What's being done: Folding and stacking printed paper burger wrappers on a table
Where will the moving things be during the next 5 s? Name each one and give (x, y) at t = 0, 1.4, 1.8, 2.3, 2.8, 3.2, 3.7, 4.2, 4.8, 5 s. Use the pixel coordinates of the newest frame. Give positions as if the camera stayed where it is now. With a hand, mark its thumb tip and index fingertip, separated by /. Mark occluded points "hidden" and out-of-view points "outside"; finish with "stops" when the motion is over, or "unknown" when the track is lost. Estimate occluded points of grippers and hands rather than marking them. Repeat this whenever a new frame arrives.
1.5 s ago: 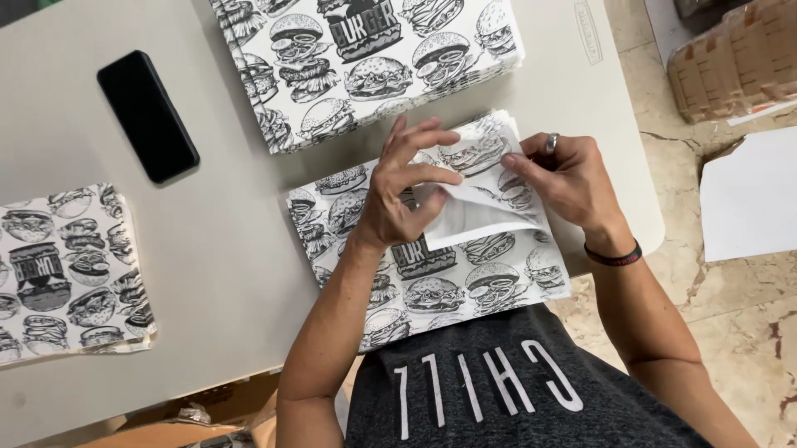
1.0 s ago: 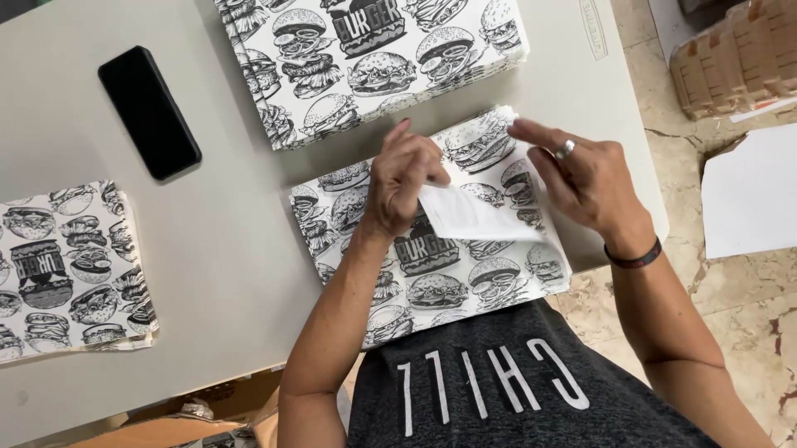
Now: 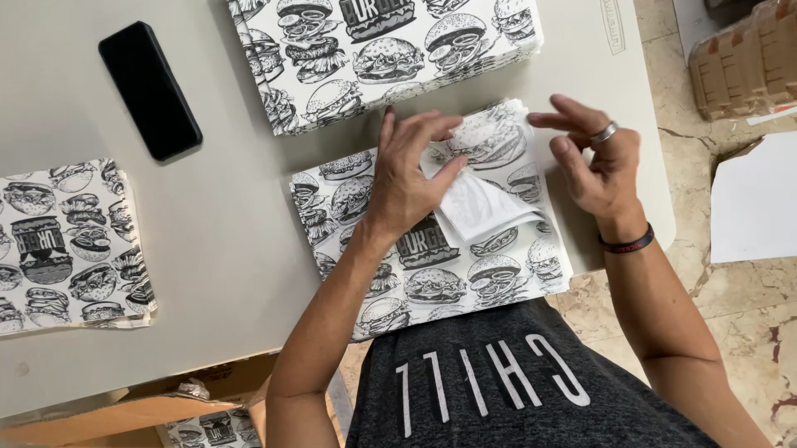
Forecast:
left hand: (463, 160)/(459, 129) (461, 168)/(438, 183) (452, 167)/(444, 150) (461, 165)/(443, 174) (457, 155)/(438, 179) (450, 165)/(442, 157) (460, 163)/(454, 157) (461, 162)/(457, 149) (476, 168)/(488, 156) (476, 173)/(476, 174)
right hand: (548, 142)/(544, 99) (532, 149)/(505, 116) (563, 142)/(536, 100) (546, 163)/(514, 111) (542, 156)/(515, 105) (565, 147)/(534, 96) (554, 154)/(526, 99) (516, 159)/(517, 154) (510, 168)/(521, 172) (511, 170)/(519, 164)

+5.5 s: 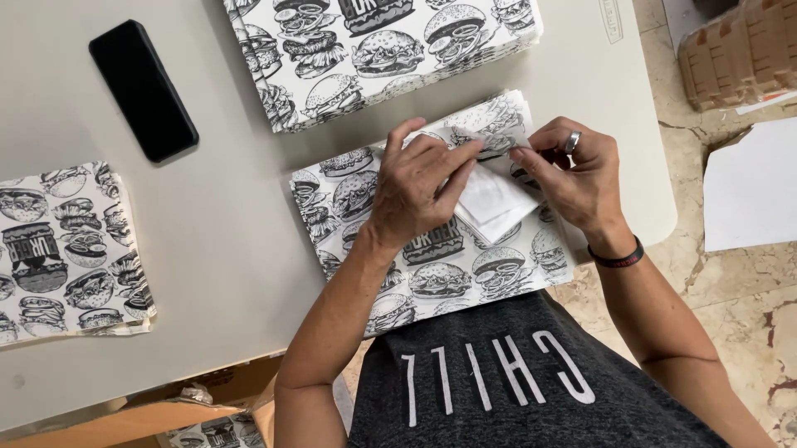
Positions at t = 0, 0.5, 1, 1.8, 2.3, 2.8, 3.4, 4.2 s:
left hand: (470, 164)/(483, 144) (479, 166)/(478, 154) (486, 184)/(486, 172) (448, 154)/(452, 178) (450, 158)/(441, 168) (454, 151)/(440, 175) (459, 153)/(442, 176) (473, 175)/(463, 164)
right hand: (514, 151)/(521, 156) (506, 164)/(520, 168) (512, 155)/(521, 160) (530, 144)/(502, 111) (559, 128)/(532, 91) (538, 155)/(507, 109) (544, 145)/(511, 102) (514, 146)/(523, 151)

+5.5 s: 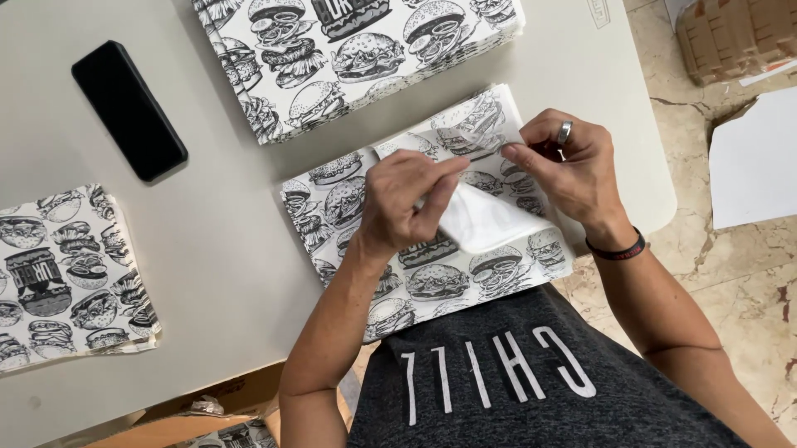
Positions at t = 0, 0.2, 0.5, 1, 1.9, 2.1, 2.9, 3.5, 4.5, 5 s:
left hand: (452, 184)/(465, 163) (464, 170)/(467, 144) (461, 175)/(462, 176) (436, 164)/(454, 127) (443, 161)/(423, 178) (441, 160)/(424, 177) (446, 167)/(440, 160) (449, 170)/(440, 162) (449, 163)/(428, 125) (447, 154)/(426, 177)
right hand: (500, 150)/(507, 153) (496, 156)/(511, 161) (497, 164)/(508, 157) (504, 179)/(510, 186) (515, 154)/(479, 108) (518, 158)/(478, 115) (536, 134)/(498, 92) (535, 135)/(498, 93) (551, 147)/(506, 96) (529, 144)/(498, 95)

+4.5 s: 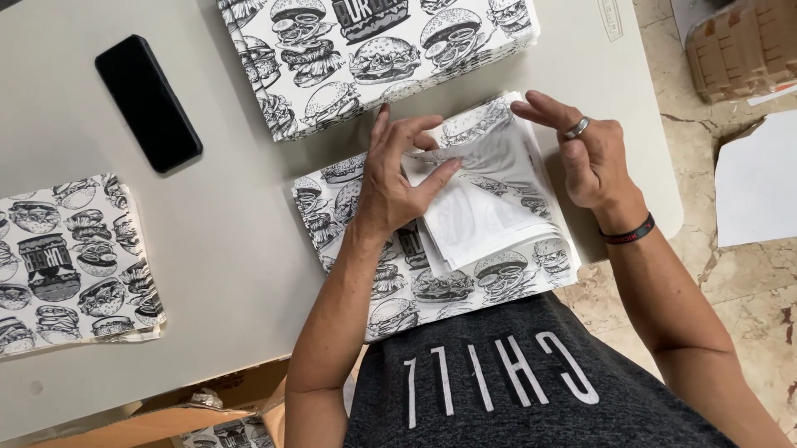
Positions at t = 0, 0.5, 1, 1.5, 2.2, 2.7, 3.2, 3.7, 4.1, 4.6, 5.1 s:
left hand: (460, 167)/(442, 128) (459, 157)/(437, 179) (460, 163)/(442, 167) (439, 155)/(447, 172) (460, 156)/(434, 176) (459, 160)/(437, 168) (423, 150)/(439, 172) (444, 158)/(443, 185) (449, 159)/(437, 173) (444, 145)/(439, 174) (448, 157)/(437, 168)
right hand: (562, 154)/(519, 103) (540, 150)/(511, 101) (558, 176)/(515, 111) (544, 154)/(515, 101) (534, 159)/(502, 111) (580, 146)/(535, 90) (550, 145)/(518, 96) (531, 147)/(507, 98) (552, 142)/(517, 95) (540, 150)/(501, 101) (560, 133)/(513, 85)

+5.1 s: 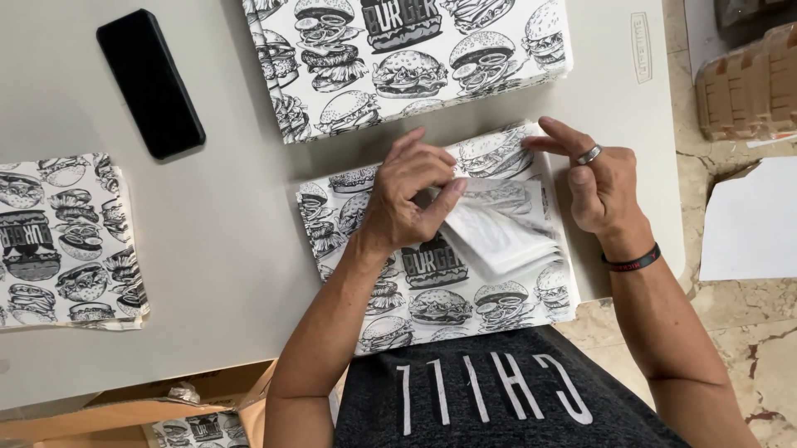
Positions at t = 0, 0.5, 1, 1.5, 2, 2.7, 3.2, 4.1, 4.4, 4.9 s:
left hand: (465, 185)/(451, 193) (468, 174)/(442, 194) (466, 174)/(447, 201) (453, 170)/(444, 197) (456, 171)/(447, 178) (466, 166)/(445, 188) (457, 170)/(446, 179) (468, 166)/(444, 191) stops
right hand: (583, 178)/(540, 120) (570, 195)/(528, 128) (570, 180)/(534, 124) (580, 174)/(543, 118) (590, 171)/(546, 114) (571, 175)/(534, 120) (589, 174)/(552, 115) (565, 181)/(530, 121) (589, 165)/(550, 109) (587, 174)/(551, 110)

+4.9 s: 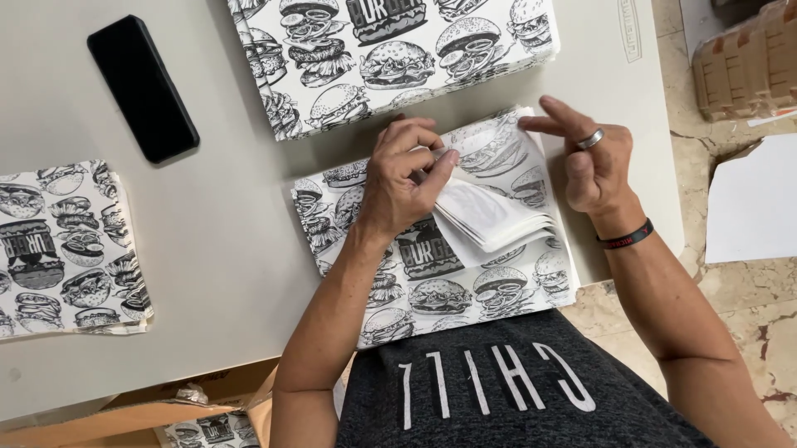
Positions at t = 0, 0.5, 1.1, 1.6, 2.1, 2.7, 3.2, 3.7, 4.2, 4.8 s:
left hand: (456, 156)/(431, 181) (455, 154)/(434, 183) (460, 158)/(433, 179) (465, 168)/(473, 151) (471, 174)/(480, 162) (472, 173)/(473, 168) (450, 195)/(449, 197) (452, 199)/(460, 201) (459, 195)/(468, 192) (464, 186)/(473, 188)
right hand: (576, 153)/(537, 92) (566, 148)/(529, 100) (527, 162)/(524, 136) (515, 165)/(530, 176) (503, 175)/(527, 183) (502, 178)/(519, 183) (521, 150)/(522, 150) (518, 159)/(524, 164) (514, 176)/(514, 183) (506, 173)/(526, 182)

